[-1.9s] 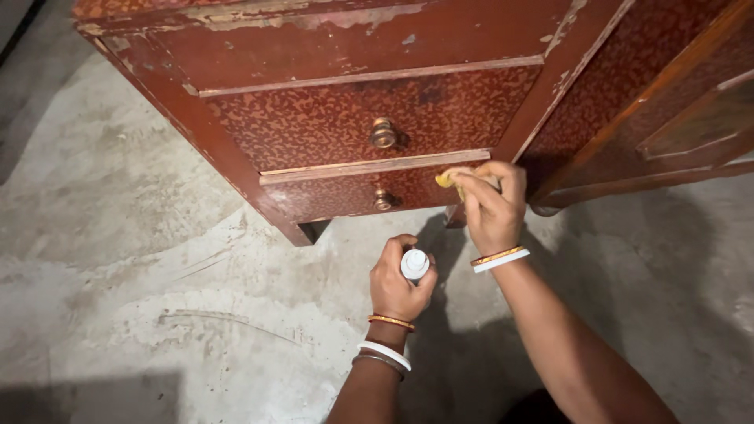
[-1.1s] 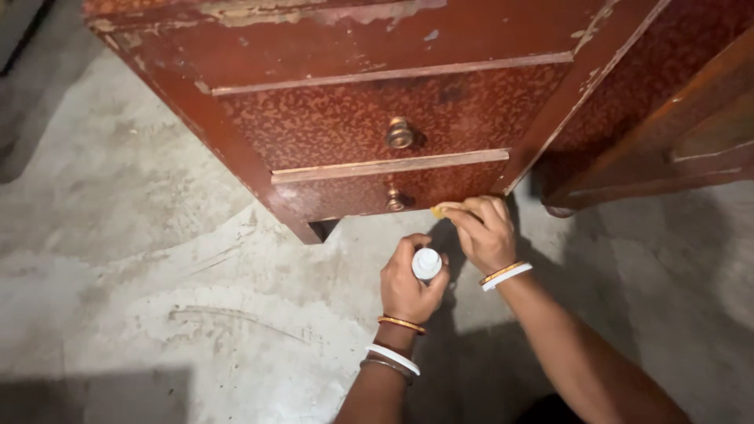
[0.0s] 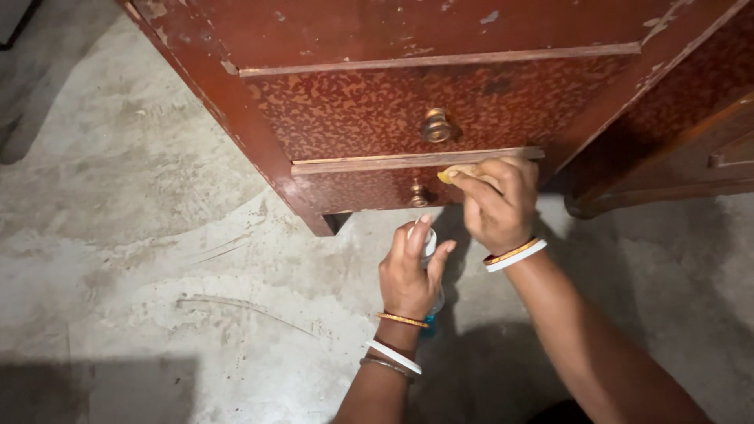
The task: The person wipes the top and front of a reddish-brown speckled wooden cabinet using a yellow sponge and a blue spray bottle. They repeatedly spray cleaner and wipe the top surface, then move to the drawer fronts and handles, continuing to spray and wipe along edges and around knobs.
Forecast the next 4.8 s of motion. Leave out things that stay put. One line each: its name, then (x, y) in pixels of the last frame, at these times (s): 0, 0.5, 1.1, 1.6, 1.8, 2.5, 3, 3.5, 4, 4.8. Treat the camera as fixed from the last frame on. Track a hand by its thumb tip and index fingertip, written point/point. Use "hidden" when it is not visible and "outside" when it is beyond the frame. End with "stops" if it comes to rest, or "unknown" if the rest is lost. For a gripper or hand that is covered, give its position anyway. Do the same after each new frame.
yellow sponge: (457, 175) (447, 177) (382, 180) (414, 177) (366, 177) (348, 177) (322, 208) (294, 176) (305, 197) (341, 194)
blue spray bottle with white nozzle: (426, 278) (417, 278) (377, 278) (366, 283) (355, 288) (266, 284) (241, 286) stops
left hand: (453, 242)/(425, 215) (430, 217)/(404, 201) (390, 236)/(360, 221) (387, 248)/(360, 233) (373, 251)/(349, 246) (272, 244)/(249, 250) (270, 249)/(209, 246) (309, 219)/(291, 201) (312, 211)/(306, 206) (323, 192)/(316, 189)
right hand: (462, 182)/(452, 178) (456, 186)/(442, 179) (389, 193)/(373, 183) (420, 182)/(405, 176) (375, 185)/(357, 177) (358, 184)/(340, 177) (326, 219)/(310, 208) (315, 190)/(300, 182) (324, 217)/(308, 204) (353, 214)/(334, 202)

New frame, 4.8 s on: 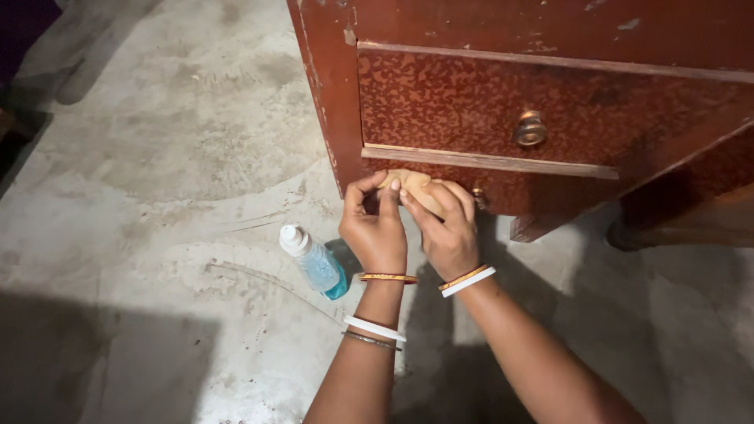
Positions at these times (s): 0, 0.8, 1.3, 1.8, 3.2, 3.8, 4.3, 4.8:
yellow sponge: (410, 186) (398, 175) (398, 198) (430, 178) (421, 180) (453, 176) (456, 170) (485, 181)
left hand: (393, 181)/(386, 178) (378, 169)/(370, 166) (380, 193)/(373, 192) (413, 173)/(404, 167) (414, 185)/(415, 178) (436, 175)/(429, 173) (438, 174)/(431, 165) (382, 166)/(368, 149)
right hand: (417, 209)/(403, 193) (403, 208)/(390, 181) (402, 232)/(391, 202) (434, 210)/(424, 182) (393, 231)/(430, 194) (465, 213)/(452, 186) (451, 186)/(452, 178) (498, 187)/(488, 173)

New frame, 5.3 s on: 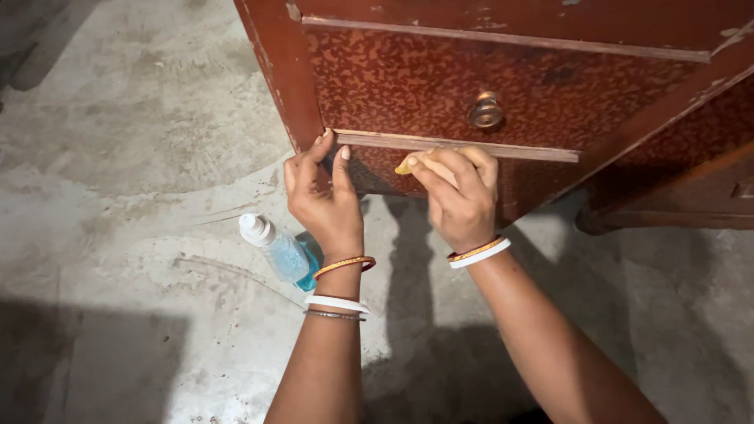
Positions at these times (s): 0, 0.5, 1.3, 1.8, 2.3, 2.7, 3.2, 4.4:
yellow sponge: (421, 165) (477, 193) (436, 197) (490, 195) (461, 168) (535, 181) (478, 166) (608, 104)
left hand: (344, 151)/(330, 136) (347, 151)/(331, 135) (350, 151)/(333, 135) (345, 150)/(334, 134) (343, 150)/(328, 130) (348, 155)/(332, 135) (350, 153)/(325, 130) (393, 151)/(378, 118)
right hand: (428, 177)/(413, 164) (473, 194)/(464, 186) (444, 201)/(447, 199) (495, 199)/(499, 190) (466, 175)/(473, 164) (537, 184)/(546, 172) (486, 174)/(486, 159) (625, 125)/(626, 97)

